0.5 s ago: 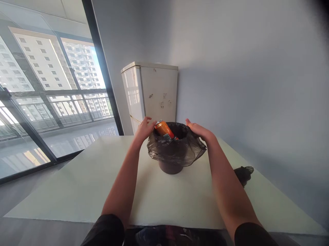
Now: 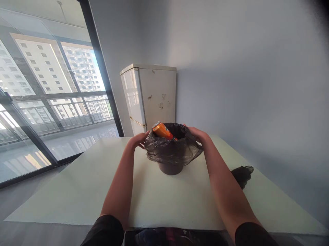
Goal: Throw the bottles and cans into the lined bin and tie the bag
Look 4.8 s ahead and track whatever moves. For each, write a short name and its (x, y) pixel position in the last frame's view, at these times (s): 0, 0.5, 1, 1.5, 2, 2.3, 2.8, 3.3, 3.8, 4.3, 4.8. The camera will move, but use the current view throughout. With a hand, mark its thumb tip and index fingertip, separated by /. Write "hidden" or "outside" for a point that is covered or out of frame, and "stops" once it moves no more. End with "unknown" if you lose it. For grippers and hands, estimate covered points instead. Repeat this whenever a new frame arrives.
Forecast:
black trash bag: (173, 147) (172, 146) (167, 142) (168, 131) (170, 134) (168, 129) (166, 126) (168, 129) (170, 134) (171, 133) (168, 133)

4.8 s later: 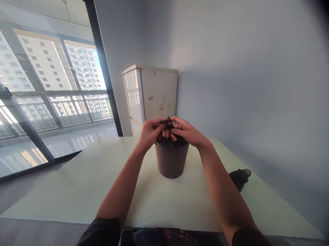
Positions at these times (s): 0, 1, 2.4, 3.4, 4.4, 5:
black trash bag: (170, 133) (169, 139) (173, 138) (169, 134) (170, 136) (171, 126)
left hand: (171, 122)/(172, 125) (172, 125)/(170, 131) (165, 126)/(168, 132) (165, 124)/(164, 123) (167, 130)/(165, 134) (162, 121)/(160, 114)
right hand: (170, 130)/(169, 128) (168, 135)/(163, 126) (171, 135)/(175, 126) (175, 129)/(177, 135) (166, 129)/(169, 128) (170, 121)/(174, 129)

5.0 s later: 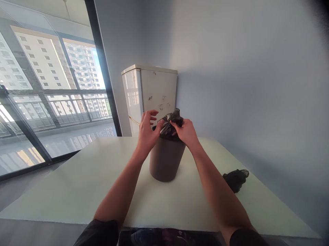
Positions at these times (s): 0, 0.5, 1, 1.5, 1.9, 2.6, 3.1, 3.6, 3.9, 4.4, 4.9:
purple plastic bin: (167, 158) (154, 160) (151, 160) (149, 159) (143, 160) (143, 163) stops
black trash bag: (170, 126) (166, 126) (196, 112) (205, 134) (183, 149) (186, 157) (180, 163) stops
left hand: (161, 121)/(159, 114) (149, 126)/(155, 123) unknown
right hand: (169, 121)/(173, 129) (170, 119)/(174, 129) (251, 109)/(249, 102) (211, 106)/(209, 112) (191, 125)/(192, 130) (193, 145)/(194, 145) (206, 139)/(205, 137) (237, 150)/(238, 145) (232, 155)/(227, 152) (217, 160)/(213, 157) (235, 172)/(228, 164)

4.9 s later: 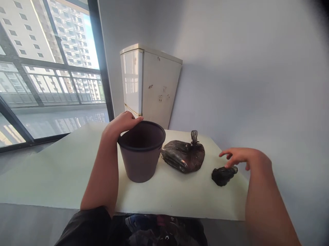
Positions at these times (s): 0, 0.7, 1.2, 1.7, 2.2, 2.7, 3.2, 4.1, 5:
spare black trash bag: (224, 176) (173, 93) (173, 109) (174, 120) (186, 119) (172, 105) (174, 112) (159, 120) (157, 131)
left hand: (143, 119)/(130, 124) (162, 111)/(161, 102) (142, 104)/(137, 103) (157, 119)/(157, 106) (154, 106)/(154, 108) (144, 103)/(144, 106) (130, 99)/(131, 94) (125, 111)/(124, 105) (116, 140)/(127, 137)
right hand: (227, 167)/(220, 159) (174, 99)/(173, 110) (184, 99)/(182, 105) (181, 103)/(185, 109) (186, 102)/(182, 105) (184, 107)/(187, 95) (184, 101)/(186, 102) (171, 117)/(165, 114) (174, 146)/(162, 135)

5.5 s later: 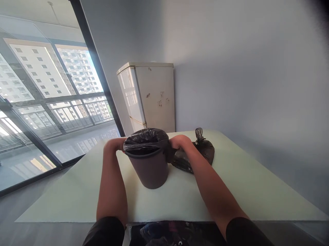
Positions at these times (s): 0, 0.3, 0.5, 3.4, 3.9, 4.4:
purple plastic bin: (150, 163) (150, 163) (150, 163) (150, 163) (150, 163) (146, 170)
spare black trash bag: (147, 142) (147, 142) hidden (135, 151) (144, 153) (140, 155)

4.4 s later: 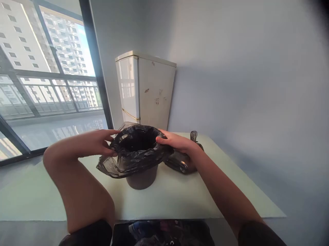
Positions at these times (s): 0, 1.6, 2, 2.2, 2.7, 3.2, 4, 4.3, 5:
purple plastic bin: (141, 166) (196, 131) (197, 134) stops
black trash bag: (182, 159) (182, 159) (182, 159) (181, 157) (159, 158) (160, 156) (163, 160) (165, 161) (159, 157)
spare black trash bag: (136, 150) (198, 120) (203, 122) stops
left hand: (119, 152)/(130, 136) (133, 154)/(134, 131) unknown
right hand: (153, 139)/(150, 136) (211, 121)/(212, 123) (221, 127)/(219, 128) (191, 152)/(191, 152) (161, 152)/(160, 152) (170, 148)/(169, 149) (165, 154)/(163, 157) (167, 150)/(165, 154) (174, 151)/(176, 152)

